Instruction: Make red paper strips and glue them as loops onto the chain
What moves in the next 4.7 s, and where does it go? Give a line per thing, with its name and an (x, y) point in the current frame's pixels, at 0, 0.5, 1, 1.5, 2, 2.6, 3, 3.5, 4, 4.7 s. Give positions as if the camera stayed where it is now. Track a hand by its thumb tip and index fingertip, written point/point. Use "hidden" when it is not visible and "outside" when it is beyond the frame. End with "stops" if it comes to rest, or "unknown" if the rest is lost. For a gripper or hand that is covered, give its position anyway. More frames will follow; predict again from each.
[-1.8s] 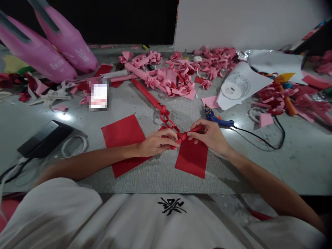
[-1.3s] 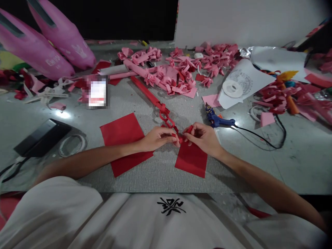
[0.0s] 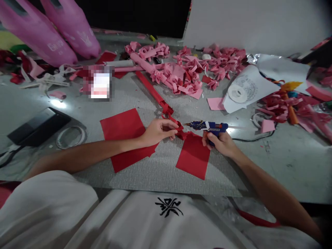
blue hot glue gun: (210, 127) (208, 129) (209, 129) (210, 129) (209, 131) (208, 132) (215, 130) (211, 131) (212, 132) (219, 132)
right hand: (207, 133)/(205, 141) (204, 134)/(204, 145) (204, 135)/(205, 145) (205, 134)/(209, 146) (204, 137)/(207, 145) (203, 138)/(204, 144) (209, 136)/(212, 146) (204, 137)/(208, 146) (206, 137)/(209, 144) (210, 138)/(212, 144)

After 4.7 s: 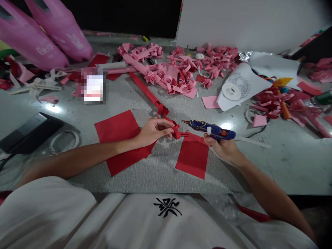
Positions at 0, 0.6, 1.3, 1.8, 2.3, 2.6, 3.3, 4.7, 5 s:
blue hot glue gun: (213, 130) (205, 131) (204, 133) (216, 119) (219, 120) stops
right hand: (205, 137)/(207, 142) (199, 137)/(198, 138) (198, 139)/(197, 139) (222, 127)/(219, 117) (228, 122)/(222, 113) (187, 131)/(187, 132) (187, 122)/(186, 117) (184, 134)/(176, 131) (185, 134)/(176, 131)

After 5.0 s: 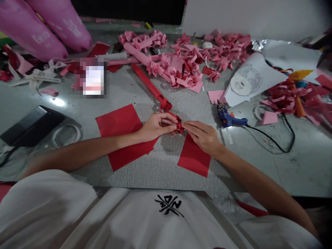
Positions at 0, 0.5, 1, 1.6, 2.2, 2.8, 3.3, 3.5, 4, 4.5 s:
left hand: (180, 128)/(178, 124) (179, 128)/(178, 124) (179, 131)/(179, 124) (178, 136)/(181, 127) (177, 135)/(180, 126) (177, 134)/(179, 124) (177, 136)/(179, 125) (177, 136)/(180, 126) (176, 140)/(184, 131) (176, 139)/(184, 130)
right hand: (189, 131)/(180, 127) (189, 133)/(179, 129) (184, 133)/(180, 127) (182, 135)/(181, 134) (184, 135)/(185, 128) (196, 123)/(198, 124) (195, 130)/(182, 127) (189, 135)/(179, 131) (185, 140)/(181, 140) (189, 137)/(186, 139)

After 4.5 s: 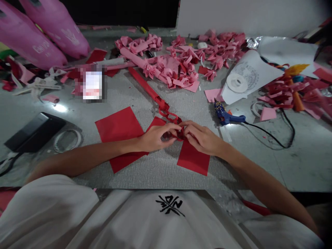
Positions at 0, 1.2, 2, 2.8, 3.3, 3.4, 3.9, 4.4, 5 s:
left hand: (175, 139)/(181, 130) (174, 137)/(180, 127) (177, 135)/(177, 123) (177, 133)/(178, 127) (177, 134)/(177, 129) (177, 134)/(178, 126) (174, 133)/(175, 130) (176, 135)/(177, 129) (172, 132)/(177, 127)
right hand: (187, 136)/(185, 138) (190, 132)/(188, 133) (185, 130)/(183, 132) (185, 131)/(181, 129) (184, 133)/(180, 131) (184, 133)/(179, 131) (181, 134)/(177, 132) (181, 135)/(176, 130) (180, 137)/(176, 131)

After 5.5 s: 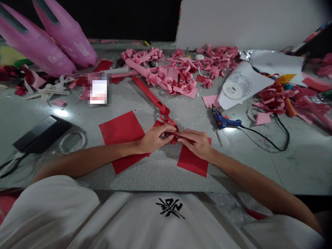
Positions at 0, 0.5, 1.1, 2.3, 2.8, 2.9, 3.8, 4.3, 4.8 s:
left hand: (173, 135)/(176, 131) (173, 136)/(176, 131) (178, 143)/(178, 130) (178, 137)/(178, 137) (178, 136)/(179, 136) (178, 137)/(178, 137) (172, 126)/(175, 129) (174, 129)/(173, 131) (171, 126)/(171, 133)
right hand: (179, 141)/(174, 135) (179, 140)/(174, 134) (181, 138)/(177, 132) (183, 140)/(179, 134) (182, 139)/(180, 133) (182, 139)/(180, 133) (182, 137)/(181, 131) (183, 135)/(182, 130) (183, 135)/(183, 129)

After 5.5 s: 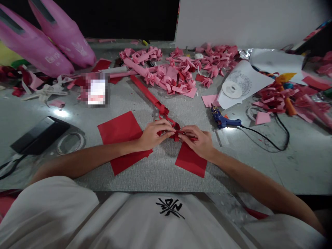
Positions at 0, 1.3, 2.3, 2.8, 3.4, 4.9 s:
left hand: (175, 134)/(177, 132) (169, 127)/(169, 134) (173, 133)/(172, 135) (174, 134)/(174, 134) stops

